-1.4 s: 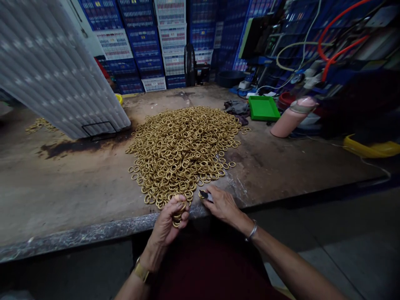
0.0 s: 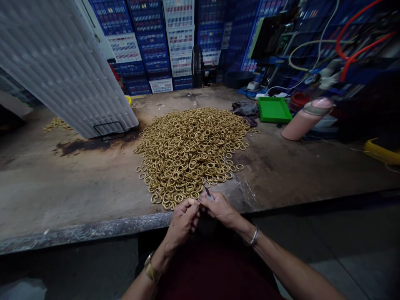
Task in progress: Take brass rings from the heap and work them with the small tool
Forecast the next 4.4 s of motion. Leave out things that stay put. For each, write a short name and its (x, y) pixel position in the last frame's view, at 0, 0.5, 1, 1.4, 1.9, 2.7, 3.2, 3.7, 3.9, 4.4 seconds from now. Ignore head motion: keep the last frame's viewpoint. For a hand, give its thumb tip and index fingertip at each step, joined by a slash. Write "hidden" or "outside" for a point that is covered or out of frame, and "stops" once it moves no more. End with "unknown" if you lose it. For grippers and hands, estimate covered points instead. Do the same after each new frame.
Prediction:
small grey-handled cutting tool: (209, 195) (205, 207) (203, 208) (218, 190) (210, 192) (209, 200) (209, 199) (212, 197) (207, 204) (203, 207)
bunch of brass rings: (194, 208) (193, 206) (192, 209) (188, 220) (187, 218) (191, 208) stops
left hand: (198, 203)/(200, 211) (195, 200)/(196, 208) (196, 203)/(197, 212) (192, 202)/(193, 211) (193, 205)/(194, 203) (195, 201)/(197, 203) (197, 203)/(199, 208) (193, 202)/(195, 206) stops
right hand: (197, 197)/(201, 203) (204, 207)/(201, 210) (208, 208)/(202, 206) (215, 191)/(215, 188) (210, 196)/(209, 191) (201, 200)/(201, 201) (199, 199)/(202, 203) (202, 197)/(202, 202) (201, 204)/(199, 207) (202, 209)/(198, 211)

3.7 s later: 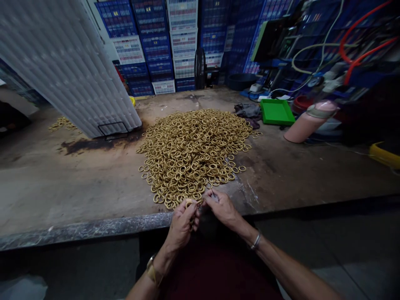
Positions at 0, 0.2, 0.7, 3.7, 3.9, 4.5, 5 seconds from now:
small grey-handled cutting tool: (214, 197) (209, 205) (205, 208) (244, 167) (244, 169) (235, 189) (222, 193)
bunch of brass rings: hidden hidden hidden hidden hidden (223, 198) (211, 201)
right hand: (204, 197)/(205, 203) (203, 205)/(201, 208) (204, 210)/(200, 212) (247, 171)/(244, 166) (249, 174)/(247, 170) (225, 194)/(225, 192) (211, 194)/(213, 200)

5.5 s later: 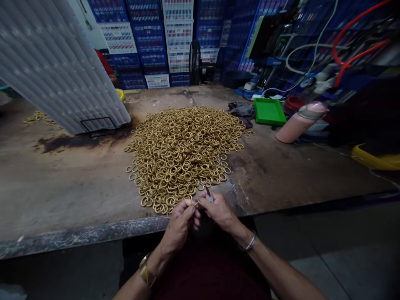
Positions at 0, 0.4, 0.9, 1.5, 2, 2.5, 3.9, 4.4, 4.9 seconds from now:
small grey-handled cutting tool: (209, 196) (205, 205) (200, 209) (198, 189) (197, 184) (203, 189) (196, 205) (201, 185) (193, 177)
bunch of brass rings: (196, 204) (191, 203) (190, 208) (181, 214) (176, 219) (191, 201) (184, 207) (179, 217) (175, 217)
left hand: (195, 204)/(197, 210) (190, 202)/(192, 207) (190, 207)/(192, 213) (181, 206)/(184, 209) (178, 203)/(180, 210) (194, 206)/(195, 203) (185, 203)/(185, 210) (183, 204)/(185, 211) (175, 202)/(180, 206)
right hand: (198, 198)/(199, 203) (200, 206)/(198, 209) (201, 213)/(197, 214) (194, 189)/(192, 185) (195, 185)/(194, 186) (192, 194)/(193, 196) (193, 208)/(191, 213) (197, 187)/(195, 188) (193, 177)/(190, 178)

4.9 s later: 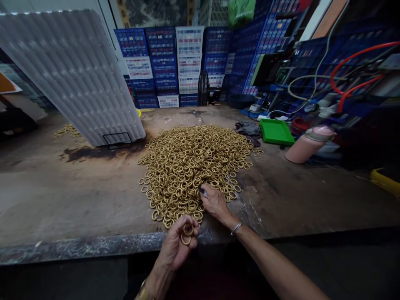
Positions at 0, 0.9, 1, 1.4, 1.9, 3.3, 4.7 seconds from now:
small grey-handled cutting tool: (204, 193) (208, 203) (210, 203) (208, 206) (209, 212) (211, 193) (208, 224)
bunch of brass rings: (187, 233) (194, 214) (194, 214) (195, 216) (196, 216) (185, 227) (198, 224)
left hand: (188, 217)/(192, 222) (194, 213)/(199, 210) (194, 213)/(199, 210) (199, 213)/(199, 217) (199, 211)/(198, 217) (188, 210)/(189, 216) (202, 218)/(202, 227)
right hand: (203, 193)/(201, 193) (198, 207)/(200, 210) (198, 205)/(200, 210) (198, 207)/(201, 212) (203, 211)/(204, 216) (207, 195)/(206, 196) (209, 227)/(205, 228)

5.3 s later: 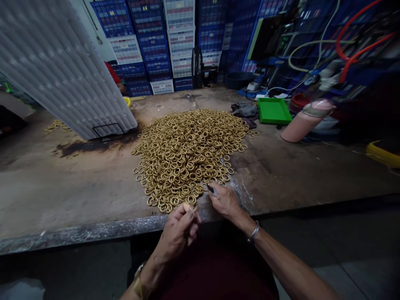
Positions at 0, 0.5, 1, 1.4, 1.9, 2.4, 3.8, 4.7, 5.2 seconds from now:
small grey-handled cutting tool: (212, 191) (204, 190) (213, 186) (205, 196) (206, 194) (205, 196) (206, 184) (203, 200) (202, 198)
bunch of brass rings: (189, 212) (182, 220) (184, 216) (187, 205) (191, 208) (190, 208) (183, 220) (188, 208) (187, 208)
left hand: (193, 209)/(194, 218) (183, 204)/(187, 208) (188, 202)/(189, 198) (189, 200)/(189, 207) (191, 204)/(193, 208) (193, 204)/(195, 214) (187, 207)/(189, 205) (191, 202)/(192, 206) (192, 204)/(193, 209)
right hand: (210, 192)/(206, 191) (201, 191)/(199, 189) (201, 189)/(203, 191) (195, 199)/(196, 201) (194, 197)/(195, 202) (194, 198)/(194, 203) (205, 187)/(205, 183) (195, 200)/(194, 201) (192, 198)/(195, 204)

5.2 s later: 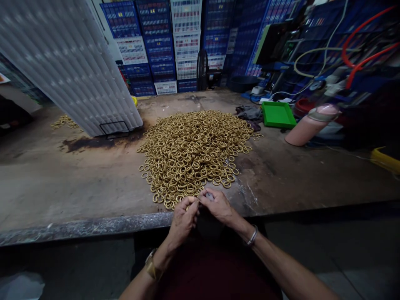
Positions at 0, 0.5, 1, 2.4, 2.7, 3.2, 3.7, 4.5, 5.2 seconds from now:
small grey-handled cutting tool: (209, 196) (211, 196) (203, 205) (216, 191) (211, 195) (210, 191) (209, 194) (203, 203) (211, 192)
left hand: (200, 201)/(200, 207) (198, 201)/(198, 208) (199, 204)/(197, 212) (195, 195)/(194, 194) (196, 195)/(198, 200) (198, 197)/(200, 202) (198, 197)/(198, 205) (197, 198)/(197, 205) (192, 195)/(194, 200)
right hand: (199, 196)/(201, 202) (202, 195)/(202, 199) (207, 205)/(202, 205) (207, 191)/(208, 192) (203, 195)/(203, 196) (201, 192)/(203, 197) (199, 195)/(200, 199) (205, 205)/(200, 207) (201, 191)/(200, 200)

